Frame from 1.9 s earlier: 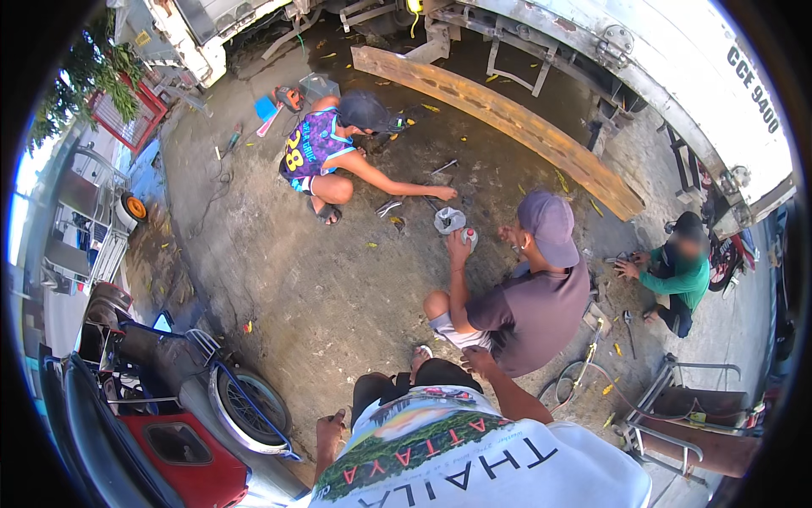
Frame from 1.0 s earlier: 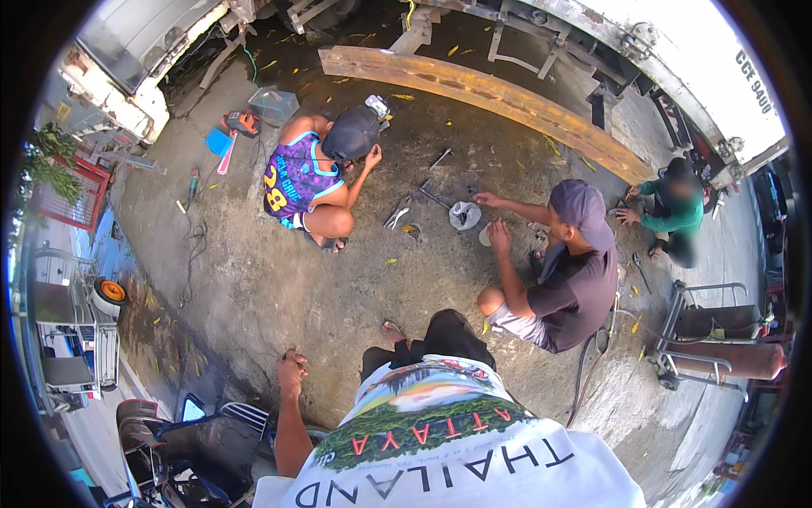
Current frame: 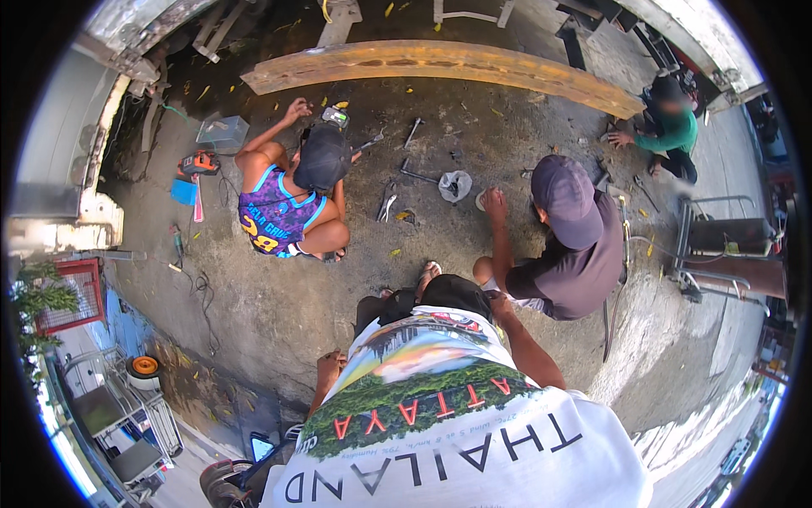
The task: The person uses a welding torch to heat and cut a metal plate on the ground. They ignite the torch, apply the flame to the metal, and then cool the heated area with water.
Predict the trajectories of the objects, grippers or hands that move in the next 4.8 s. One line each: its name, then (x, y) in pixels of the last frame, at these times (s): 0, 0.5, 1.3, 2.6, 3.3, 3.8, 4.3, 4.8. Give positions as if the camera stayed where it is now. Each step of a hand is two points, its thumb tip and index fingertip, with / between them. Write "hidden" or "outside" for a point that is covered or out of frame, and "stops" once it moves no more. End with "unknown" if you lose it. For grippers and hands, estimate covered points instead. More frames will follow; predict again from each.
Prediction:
left hand: (336, 347)/(343, 357) (320, 300)/(321, 312) (297, 275)/(297, 285) (312, 269)/(311, 279) (318, 297)/(320, 303) (310, 295)/(310, 304) (361, 177)/(357, 194) (414, 282)/(402, 275)
right hand: (479, 295)/(482, 295) (471, 340)/(469, 340) (435, 346)/(436, 344) (439, 297)/(428, 307) (419, 293)/(420, 297) (413, 280)/(418, 279) (434, 291)/(440, 288) (467, 322)/(468, 319)

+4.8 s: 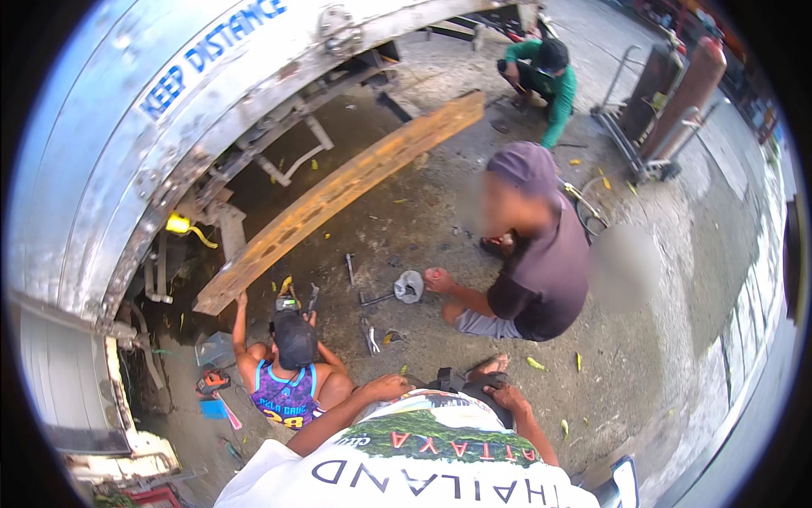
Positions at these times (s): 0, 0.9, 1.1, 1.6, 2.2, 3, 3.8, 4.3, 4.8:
left hand: (413, 391)/(404, 391) (509, 360)/(496, 351) (520, 358)/(505, 351) (576, 359)/(565, 351) (619, 311)/(607, 308) (636, 278)/(624, 285) (638, 248)/(628, 254) (622, 216)/(613, 225) (608, 203)/(600, 213)
right hand: (482, 389)/(486, 383) (549, 401)/(545, 400) (556, 402)/(552, 402) (568, 413)/(559, 416) (617, 376)/(612, 380) (662, 279)/(660, 284) (656, 262)/(655, 267) (648, 250)/(647, 255) (649, 212)/(650, 221)

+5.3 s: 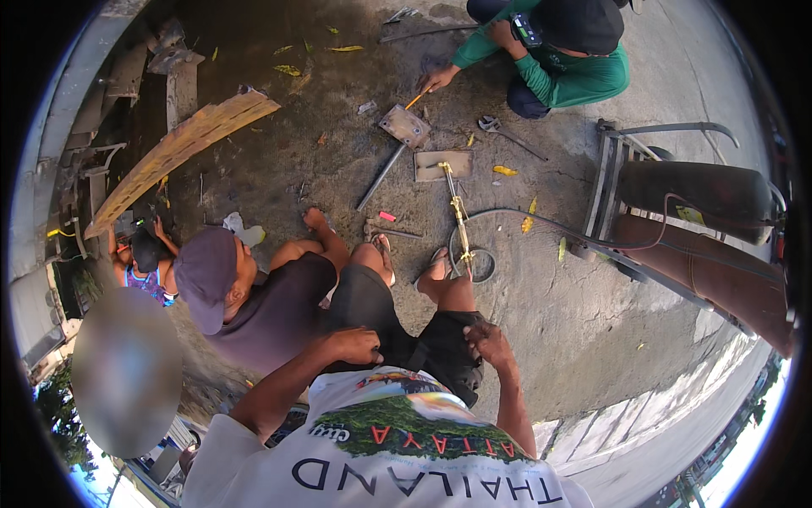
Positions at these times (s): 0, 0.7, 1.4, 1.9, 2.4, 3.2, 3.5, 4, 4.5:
brass cutting torch with hoses: (458, 211) (460, 202) (465, 201) (499, 182) (484, 156) (470, 179) (469, 174) (465, 170) (441, 164)
small black lighter: hidden hidden (486, 207) (483, 209) (480, 210) (451, 242) (448, 232) (433, 165) (376, 99)
left hand: (386, 354)/(373, 347) (458, 215)/(456, 211) (478, 213)/(475, 202) (464, 210)/(463, 207) (481, 214)/(481, 212) (453, 245)/(454, 234) (455, 235)/(452, 228) (446, 176)/(432, 174) (381, 108)/(378, 106)
right hand: (469, 325)/(471, 334) (461, 236)/(473, 231) (463, 240)/(469, 240) (487, 209)/(497, 202) (512, 167)/(481, 168) (502, 184)/(468, 191) (495, 174)/(465, 185) (486, 170)/(459, 183) (458, 163)/(437, 182)

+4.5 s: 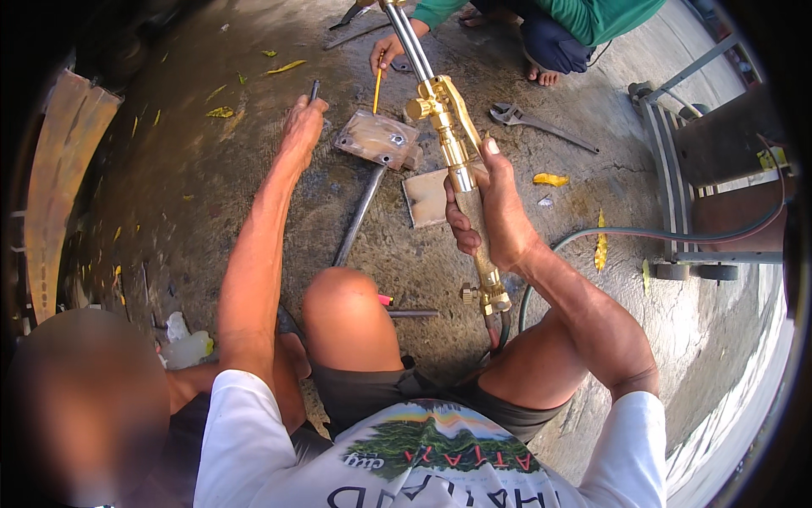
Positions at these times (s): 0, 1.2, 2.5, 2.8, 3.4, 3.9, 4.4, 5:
brass cutting torch with hoses: (453, 150) (419, 145) (399, 128) (397, 128) (356, 138) (322, 149) (339, 143) (356, 143)
small black lighter: (313, 93) hidden (401, 218) (396, 218) (324, 114) (279, 138) (298, 123) (311, 113)
left hand: (324, 104)/(321, 108) (334, 47)/(328, 78) (426, 237)/(433, 247) (416, 224)/(426, 234) (331, 100)/(327, 124) (290, 131)/(298, 152) (305, 117)/(309, 144) (319, 107)/(322, 134)
right hand: (492, 139)/(453, 198) (459, 138)/(430, 199) (423, 108)/(402, 160) (419, 110)/(398, 161) (371, 133)/(362, 177) (335, 153)/(342, 186) (355, 143)/(354, 189) (369, 136)/(366, 182)

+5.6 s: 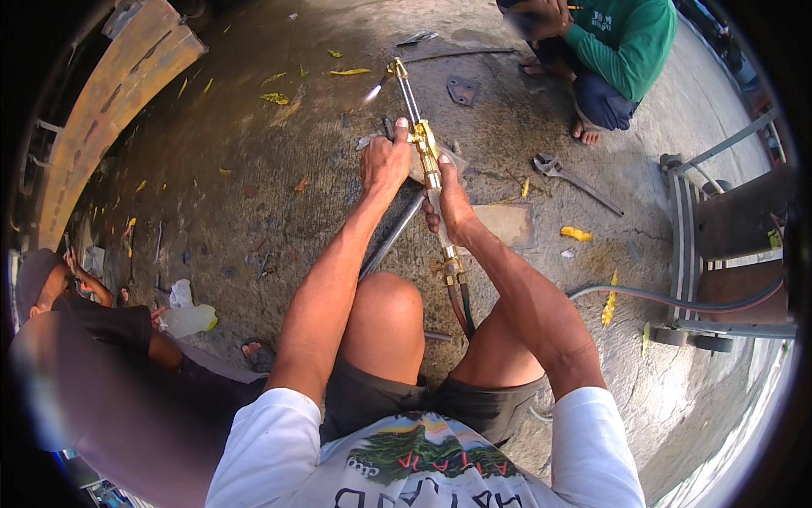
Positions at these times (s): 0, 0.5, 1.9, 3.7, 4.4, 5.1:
brass cutting torch with hoses: (429, 163) (430, 165) (446, 163) (471, 197) (464, 200) (462, 195)
small black lighter: (388, 130) (400, 134) (429, 134) hidden hidden hidden
left hand: (404, 120)/(393, 155) (412, 130)/(401, 160) (438, 139)/(422, 169) (469, 194)/(470, 202) (462, 200)/(465, 208) (462, 196)/(463, 204)
right hand: (445, 156)/(427, 193) (446, 158)/(427, 196) (463, 154)/(442, 189) (484, 197)/(459, 223) (475, 203)/(460, 226) (474, 198)/(459, 222)

